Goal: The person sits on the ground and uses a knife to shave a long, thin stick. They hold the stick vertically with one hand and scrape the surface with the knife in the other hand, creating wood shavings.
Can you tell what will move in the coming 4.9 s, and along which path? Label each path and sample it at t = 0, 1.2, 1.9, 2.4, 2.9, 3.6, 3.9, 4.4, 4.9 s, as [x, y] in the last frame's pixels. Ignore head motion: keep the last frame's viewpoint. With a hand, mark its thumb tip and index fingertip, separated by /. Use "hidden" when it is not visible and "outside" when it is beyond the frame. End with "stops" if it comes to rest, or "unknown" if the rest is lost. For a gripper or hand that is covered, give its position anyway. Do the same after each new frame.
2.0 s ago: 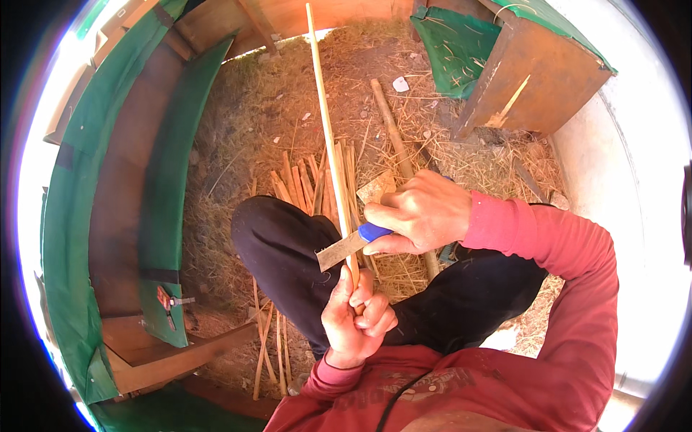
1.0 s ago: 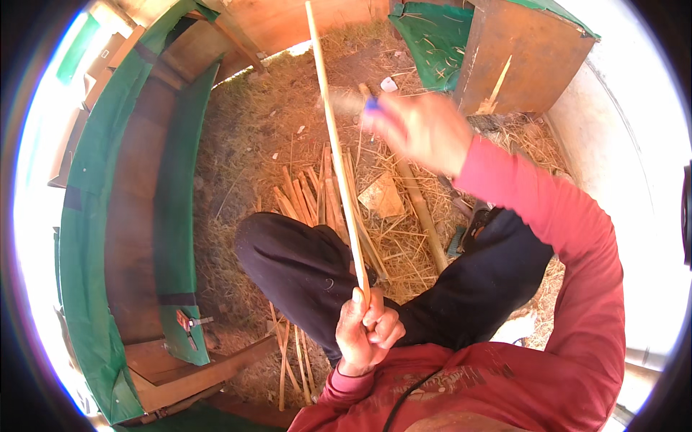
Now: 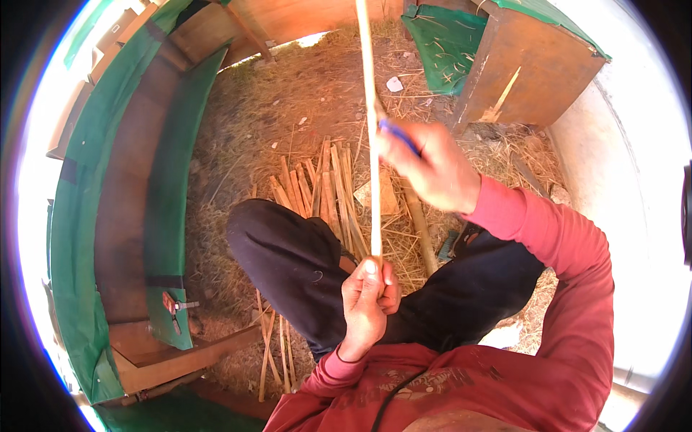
long thin bamboo stick: [372, 130] [311, 148] [302, 134] [420, 145] [304, 132] [319, 138] [310, 139] [324, 143] [304, 133]
blue-handled utility knife: [396, 133] [355, 227] [368, 142] [431, 45] [365, 176] [405, 60] [360, 197] [399, 47] [354, 206]
left hand: [367, 262]/[387, 281] [323, 269]/[345, 301] [322, 271]/[346, 302] [358, 313]/[366, 337] [333, 256]/[353, 252] [335, 262]/[356, 275] [330, 254]/[356, 267] [329, 271]/[351, 296] [330, 265]/[353, 287]
right hand: [373, 144]/[381, 161] [362, 234]/[371, 206] [360, 167]/[377, 147] [417, 53]/[437, 60] [365, 193]/[380, 171] [393, 80]/[412, 75] [357, 216]/[374, 184] [383, 80]/[410, 77] [354, 217]/[366, 186]

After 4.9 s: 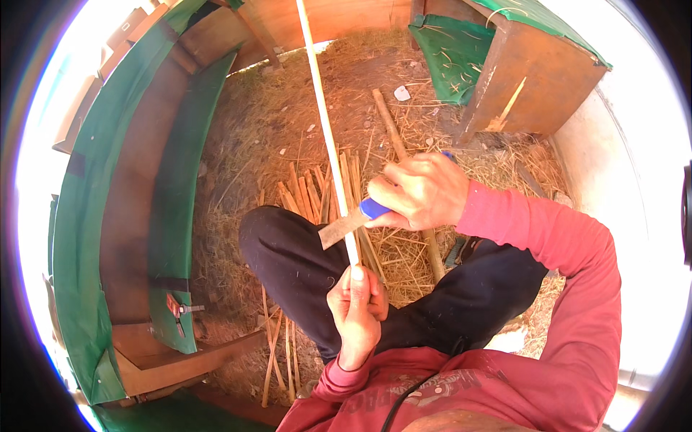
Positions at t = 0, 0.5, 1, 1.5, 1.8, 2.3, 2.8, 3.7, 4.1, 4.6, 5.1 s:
long thin bamboo stick: [328, 135] [328, 132] [327, 126] [325, 137] [421, 173] [352, 156] [365, 183] [410, 168] [419, 172] [400, 169] [376, 158]
blue-handled utility knife: [374, 207] [410, 103] [379, 175] [373, 160] [449, 19] [381, 161] [465, 44] [452, 72] [470, 67] [427, 91] [395, 167]
left hand: [351, 264]/[373, 286] [349, 265]/[370, 287] [356, 279]/[373, 298] [347, 285]/[360, 306] [373, 311]/[378, 333] [355, 296]/[369, 319] [362, 322]/[368, 345] [386, 313]/[387, 330] [385, 310]/[392, 314] [394, 284]/[402, 283] [383, 266]/[389, 263]
right hand: [374, 218]/[386, 188] [400, 121]/[421, 109] [378, 191]/[391, 161] [372, 172]/[386, 148] [421, 45]/[440, 50] [386, 178]/[396, 155] [454, 46]/[471, 50] [424, 71]/[417, 90] [444, 58]/[429, 74] [404, 106]/[409, 121] [384, 189]/[396, 180]

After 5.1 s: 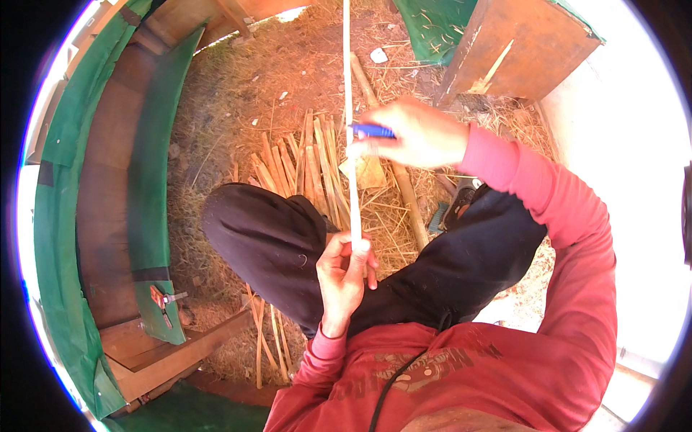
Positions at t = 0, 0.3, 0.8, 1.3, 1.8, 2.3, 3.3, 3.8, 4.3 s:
long thin bamboo stick: [349, 121] [311, 122] [307, 123] [276, 130] [279, 126] [299, 129] [307, 121] [293, 119] [252, 125]
blue-handled utility knife: [370, 131] [353, 201] [348, 192] [346, 209] [365, 141] [346, 199] [347, 198] [355, 188] outside
left hand: [361, 240]/[368, 237] [325, 226]/[346, 230] [306, 234]/[331, 242] [295, 238]/[326, 251] [293, 230]/[324, 250] [301, 229]/[324, 246] [305, 227]/[320, 263] [303, 228]/[330, 256] [295, 260]/[322, 280]
right hand: [358, 155]/[371, 145] [358, 221]/[362, 190] [350, 191]/[367, 161] [350, 228]/[360, 198] [357, 154]/[374, 131] [350, 209]/[363, 175] [344, 205]/[355, 176] [353, 206]/[367, 175] [412, 51]/[426, 47]

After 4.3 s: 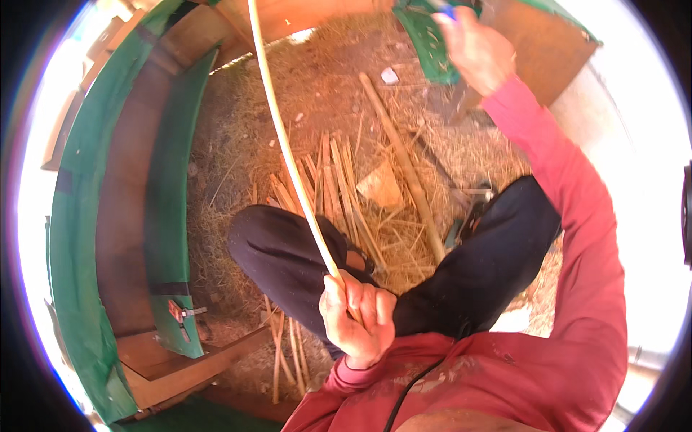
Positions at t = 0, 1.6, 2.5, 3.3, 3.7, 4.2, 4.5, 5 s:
long thin bamboo stick: [287, 151] [352, 132] [323, 139] [376, 138] [328, 131] [331, 127] [308, 130] [326, 129]
blue-handled utility knife: [447, 12] [391, 175] [444, 57] [428, 54] [395, 202] [373, 197] [449, 46] [375, 193]
left hand: [327, 274]/[350, 292] [357, 229]/[388, 231] [342, 241]/[369, 260] [380, 270]/[404, 290] [363, 241]/[383, 252] [350, 228]/[373, 238] [344, 234]/[363, 237] [342, 235]/[368, 244]
right hand: [426, 81]/[438, 77] [376, 197]/[380, 189] [425, 63]/[437, 63] [422, 64]/[433, 64] [396, 223]/[400, 197] [377, 199]/[391, 179] [436, 52]/[444, 54] [381, 199]/[384, 175]

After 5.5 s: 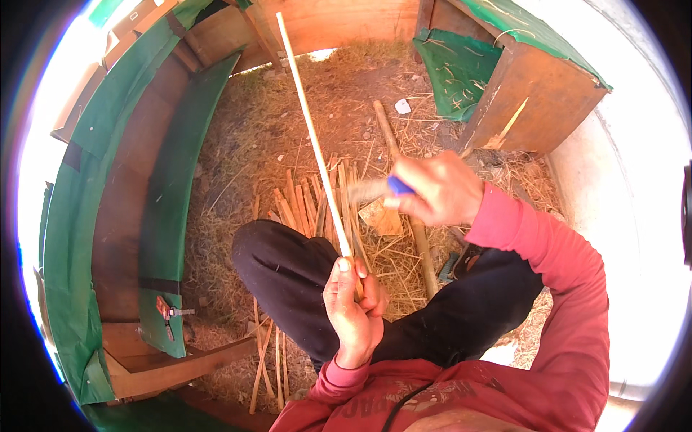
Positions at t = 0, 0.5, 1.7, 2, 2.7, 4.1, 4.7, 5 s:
long thin bamboo stick: [318, 151] [379, 148] [373, 125] [385, 97] [347, 93] [324, 98] [315, 85] [346, 82]
blue-handled utility knife: [399, 185] [419, 90] [393, 174] [395, 139] [372, 151] [342, 154] [406, 103] [373, 164]
left hand: [341, 261]/[361, 272] [373, 282]/[388, 299] [392, 245]/[403, 251] [378, 201]/[388, 213] [335, 160]/[353, 170] [317, 173]/[333, 184] [330, 168]/[346, 175] [347, 173]/[360, 180]
right hand: [390, 202]/[407, 180] [412, 97]/[429, 98] [377, 193]/[389, 197] [372, 148]/[382, 165] [373, 159]/[383, 149] [342, 167]/[354, 147] [397, 114]/[414, 106] [366, 172]/[380, 155]

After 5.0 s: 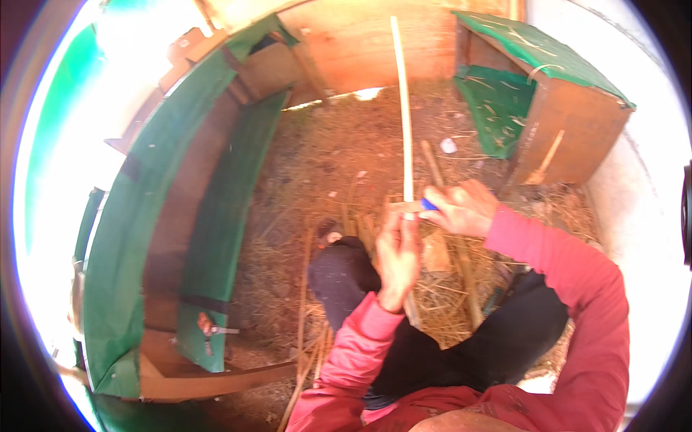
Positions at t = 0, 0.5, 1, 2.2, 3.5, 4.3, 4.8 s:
long thin bamboo stick: [407, 130] [380, 138] [424, 155] [406, 143] [420, 150] [453, 205] [433, 189]
blue-handled utility knife: [430, 204] [456, 148] [465, 100] [438, 161] [492, 99] [520, 92] [466, 168]
left hand: [409, 212]/[420, 218] [390, 227]/[404, 231] [407, 246]/[416, 256] [398, 242]/[410, 236] [409, 250]/[406, 234] [403, 328]/[403, 315] [419, 319]/[415, 303]
right hand: [425, 212]/[436, 196] [450, 157]/[463, 152] [455, 109]/[474, 110] [423, 165]/[432, 163] [496, 109]/[500, 104] [523, 100]/[528, 101] [443, 183]/[454, 184]

